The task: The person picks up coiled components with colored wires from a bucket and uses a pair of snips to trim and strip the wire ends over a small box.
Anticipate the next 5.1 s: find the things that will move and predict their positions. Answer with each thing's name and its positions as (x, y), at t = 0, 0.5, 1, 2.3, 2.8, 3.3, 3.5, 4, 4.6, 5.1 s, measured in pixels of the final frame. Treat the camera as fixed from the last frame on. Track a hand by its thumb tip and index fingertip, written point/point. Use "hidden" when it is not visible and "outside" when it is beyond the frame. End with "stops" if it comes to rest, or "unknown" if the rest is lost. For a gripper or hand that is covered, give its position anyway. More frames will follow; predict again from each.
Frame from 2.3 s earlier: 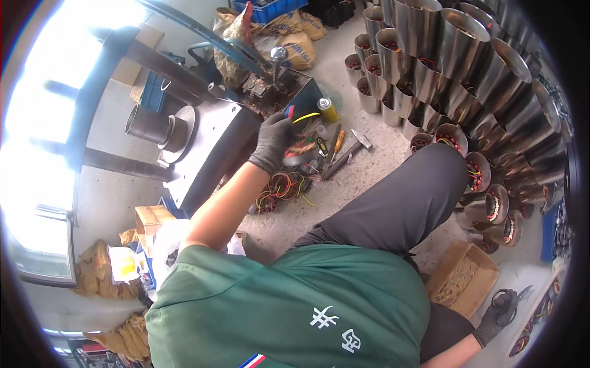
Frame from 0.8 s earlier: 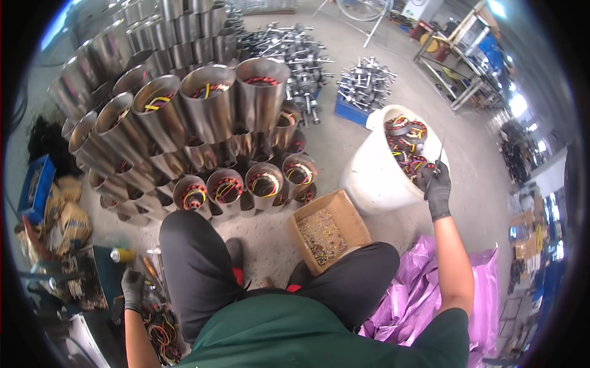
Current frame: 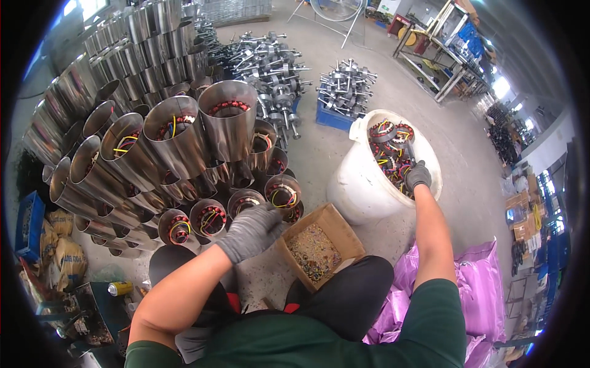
black-handled scissors: (411, 158) (459, 169) (396, 219) (360, 227) (362, 225) (377, 220) (377, 219) (372, 222) (340, 251) (353, 229)
stator coil with colored wires: (406, 177) (433, 176) (355, 238) (333, 240) (334, 241) (352, 232) (350, 231) (338, 229) (316, 248) (302, 252)
left hand: (281, 228)/(278, 223) (291, 235)/(291, 229) (338, 244)/(330, 209) (315, 243)/(315, 231) (317, 249)/(313, 238) (298, 211)/(294, 216) (290, 204)/(285, 190) (315, 236)/(314, 240) (314, 221)/(315, 230) (309, 249)/(309, 249)
right hand: (408, 169)/(420, 167) (445, 164)/(445, 170) (375, 231)/(380, 221) (344, 229)/(352, 221) (344, 228)/(352, 223) (355, 217)/(373, 213) (357, 220)/(369, 214) (352, 228)/(361, 219) (325, 251)/(331, 242) (337, 242)/(344, 226)

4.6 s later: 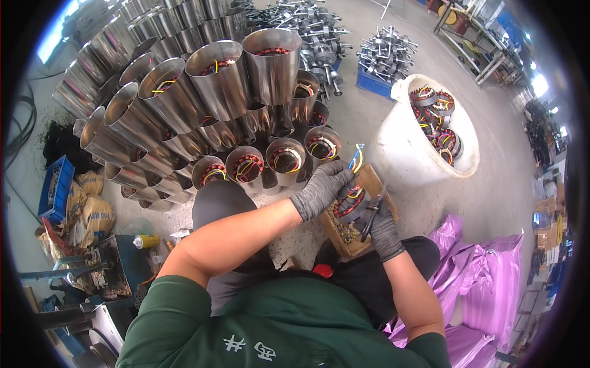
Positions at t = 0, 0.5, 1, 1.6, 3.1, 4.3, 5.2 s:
black-handled scissors: (375, 211) (391, 186) (388, 196) (372, 217) (368, 223) (361, 227) (387, 183)
stator coil with colored wires: (351, 203) (337, 206) (336, 206) (332, 202) (337, 209) (339, 208) (157, 175)
left hand: (352, 172)/(353, 181) (344, 203)/(344, 203) (348, 200)/(346, 200) (342, 197)/(339, 196) (345, 210)/(343, 207) (351, 210)/(344, 209) (91, 207)/(85, 189)
right hand: (360, 208)/(366, 201) (374, 198)/(382, 183) (375, 203)/(382, 193) (365, 220)/(362, 213) (362, 230)/(359, 224) (356, 234)/(351, 232) (378, 191)/(378, 188)

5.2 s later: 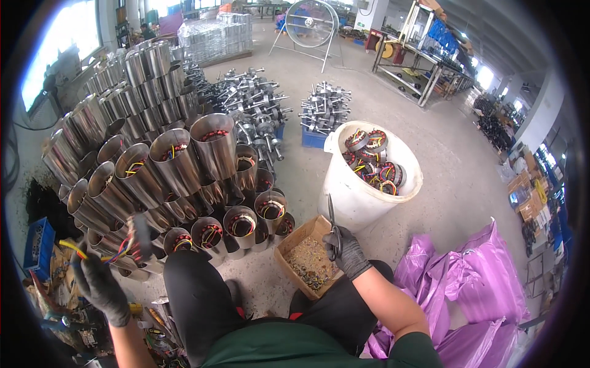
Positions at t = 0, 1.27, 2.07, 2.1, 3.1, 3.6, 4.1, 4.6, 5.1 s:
black-handled scissors: (334, 228) (331, 216) (398, 162) (402, 163) (397, 168) (354, 222) (330, 230) (355, 217) (342, 231)
stator coil with colored wires: (137, 239) (161, 366) hidden hidden hidden hidden hidden hidden hidden
stator coil with colored wires: hidden hidden (389, 177) (389, 177) (391, 178) (323, 239) (312, 252) (325, 228) (309, 233)
left hand: (86, 259)/(80, 244) outside (154, 210)/(158, 203) (170, 195)/(174, 187) (277, 245)/(279, 236) (320, 263)/(329, 245) (310, 270)/(312, 260) (298, 247)/(297, 241) (298, 230)/(292, 233)
right hand: (326, 237)/(327, 234) (330, 218)/(331, 221) (398, 173)/(404, 165) (400, 175)/(405, 167) (395, 178)/(401, 168) (339, 230)/(342, 224) (316, 245)/(329, 233) (348, 222)/(350, 222) (324, 234)/(334, 232)

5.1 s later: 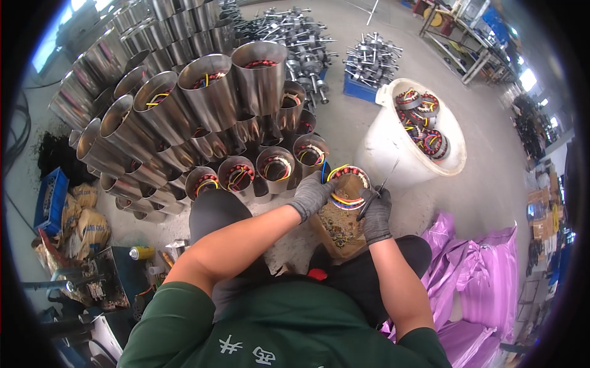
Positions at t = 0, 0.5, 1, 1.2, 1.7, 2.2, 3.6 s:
black-handled scissors: (380, 190) (382, 189) (370, 199) (361, 199) (350, 209) (360, 212) (349, 217)
stator coil with colored wires: (348, 187) (350, 185) (341, 197) (321, 199) (310, 200) (316, 206) (320, 210)
left hand: (336, 181)/(328, 183) (334, 182)/(332, 185) (340, 180)/(343, 184) (336, 181)/(335, 186) (329, 189)/(327, 188) (333, 197)/(331, 198) (335, 205)/(335, 205)
right hand: (361, 190)/(371, 190) (363, 189)/(374, 188) (357, 193)/(360, 196) (353, 199)/(348, 202) (345, 214)/(342, 214) (353, 218)/(352, 222) (347, 220)/(342, 223)

